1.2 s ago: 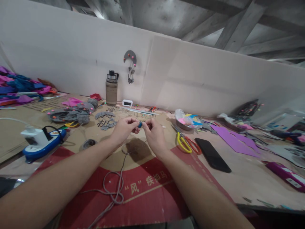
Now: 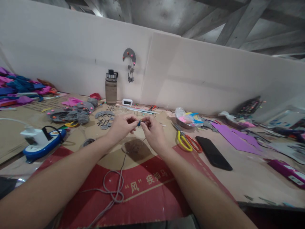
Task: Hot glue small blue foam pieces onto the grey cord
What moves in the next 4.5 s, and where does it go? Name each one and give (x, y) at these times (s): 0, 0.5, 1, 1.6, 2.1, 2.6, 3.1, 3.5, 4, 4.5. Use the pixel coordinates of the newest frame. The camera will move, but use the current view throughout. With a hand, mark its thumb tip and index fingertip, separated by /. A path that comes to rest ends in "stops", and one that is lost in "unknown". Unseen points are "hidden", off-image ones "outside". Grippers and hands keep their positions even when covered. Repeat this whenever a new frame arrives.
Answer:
small blue foam piece: (139, 123) (141, 125) (131, 115) (123, 103) (131, 110) (125, 107) stops
blue hot glue gun: hidden hidden (156, 126) (156, 126) (155, 117) (153, 107) (143, 112) stops
left hand: (140, 122)/(140, 124) (142, 125)/(143, 125) (132, 114)/(132, 115) (122, 104)/(121, 103) (128, 108)/(129, 110) (123, 106)/(123, 108) (124, 106)/(124, 109) stops
right hand: (143, 122)/(142, 121) (143, 122)/(142, 124) (138, 127)/(133, 129) (152, 118)/(152, 121) unknown

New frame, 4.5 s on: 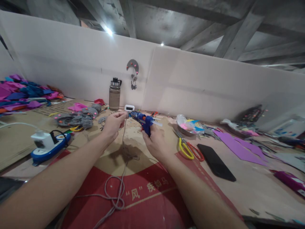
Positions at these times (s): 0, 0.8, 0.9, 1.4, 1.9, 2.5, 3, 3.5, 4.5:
small blue foam piece: (129, 115) (125, 111) (124, 111) (135, 120) (140, 124) (142, 126) (142, 126) (141, 126) (144, 127)
blue hot glue gun: (144, 120) (154, 116) (153, 119) (145, 130) stops
left hand: (129, 113)/(129, 117) (125, 111)/(123, 113) (125, 111)/(123, 112) (135, 120)/(135, 119) (138, 123)/(139, 122) (141, 125)/(142, 124) (140, 125)/(142, 125) (141, 125)/(141, 126) (144, 126)/(145, 126)
right hand: (144, 130)/(142, 128) (151, 128)/(149, 124) (152, 128)/(151, 126) (149, 125)/(151, 126) (141, 127)/(145, 124) (144, 126)/(143, 128) (145, 125)/(143, 130) (143, 126)/(140, 132) (146, 126)/(145, 129)

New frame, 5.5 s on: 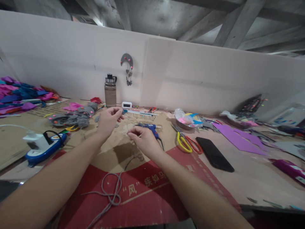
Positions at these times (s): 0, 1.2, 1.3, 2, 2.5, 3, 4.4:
small blue foam piece: (125, 111) (123, 110) (130, 117) (125, 115) (123, 115) (125, 115) (127, 114)
grey cord: (118, 179) (119, 177) (119, 176) (119, 173) (119, 173) (117, 176) (118, 177)
blue hot glue gun: (151, 128) (147, 128) (146, 128) (153, 111) (162, 89) (148, 115) (144, 118)
left hand: (122, 110)/(124, 112) (122, 109)/(122, 110) (128, 116)/(128, 118) (124, 114)/(124, 117) (123, 114)/(124, 117) (124, 114)/(123, 118) (126, 113)/(125, 117)
right hand: (130, 133)/(127, 136) (149, 133)/(154, 131) (151, 133)/(153, 130) unknown

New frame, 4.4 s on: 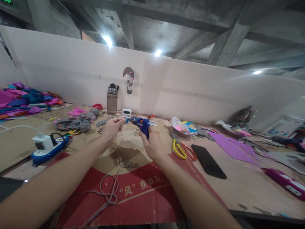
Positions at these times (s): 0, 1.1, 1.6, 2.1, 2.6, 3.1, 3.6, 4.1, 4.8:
small blue foam piece: (127, 120) (127, 121) (126, 120) (129, 121) (132, 122) (133, 124) (134, 125) (135, 125) (135, 130)
blue hot glue gun: (142, 124) (142, 125) (143, 124) (147, 134) (153, 134) stops
left hand: (126, 119)/(125, 123) (127, 120)/(126, 123) (125, 118)/(124, 122) (128, 120)/(128, 122) (129, 122)/(130, 122) (131, 122)/(131, 124) (133, 123)/(132, 125) (134, 124)/(134, 127) (134, 130)/(136, 129)
right hand: (142, 132)/(141, 130) (141, 132)/(141, 131) (142, 131)/(141, 129) (150, 132)/(154, 133) (134, 125)/(136, 125) (137, 125)/(136, 127) (138, 124)/(138, 127) (139, 124)/(138, 127) (138, 129)/(137, 131)

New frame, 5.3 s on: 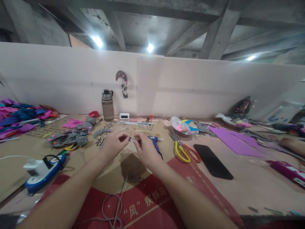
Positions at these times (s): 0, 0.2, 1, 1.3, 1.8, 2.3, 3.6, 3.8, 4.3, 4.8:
small blue foam piece: (131, 138) (126, 135) (96, 119) (103, 121) (116, 125) (117, 126) (119, 129) stops
grey cord: (120, 198) (120, 199) (107, 200) (110, 191) (113, 194) stops
blue hot glue gun: (153, 141) (153, 141) (153, 141) (153, 141) (148, 140) (144, 126) (132, 133) stops
left hand: (129, 139)/(131, 139) (125, 134)/(127, 136) (96, 119)/(95, 119) (101, 121)/(102, 120) (115, 124)/(115, 124) (116, 125)/(117, 128) (117, 127)/(117, 132) stops
right hand: (135, 141)/(134, 137) (134, 142)/(131, 142) (118, 175)/(114, 177) (122, 165)/(123, 169) (151, 146)/(153, 142) (144, 137)/(142, 132) (133, 141)/(131, 137) stops

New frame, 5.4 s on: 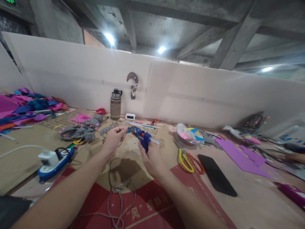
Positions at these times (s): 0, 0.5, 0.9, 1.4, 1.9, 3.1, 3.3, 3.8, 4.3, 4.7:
small blue foam piece: (129, 130) (125, 128) (129, 130) (137, 137) (138, 138) (137, 139) (137, 140) (138, 143) (138, 143) (137, 140)
grey cord: (119, 193) (118, 193) (119, 193) (119, 194) (123, 196) (123, 197) stops
blue hot glue gun: (142, 137) (151, 132) (157, 141) (162, 146) stops
left hand: (128, 128)/(126, 134) (125, 126)/(124, 128) (128, 129)/(128, 129) (134, 137)/(137, 136) (138, 137)/(139, 136) (137, 137)/(138, 139) (137, 138)/(138, 140) (139, 141)/(141, 142) (138, 142)/(140, 143) (138, 138)/(138, 139)
right hand: (141, 144)/(139, 139) (150, 138)/(148, 138) (159, 140)/(162, 142) (138, 139)/(140, 138) (142, 137)/(141, 139) (140, 139)/(140, 143) (140, 139)/(140, 143) stops

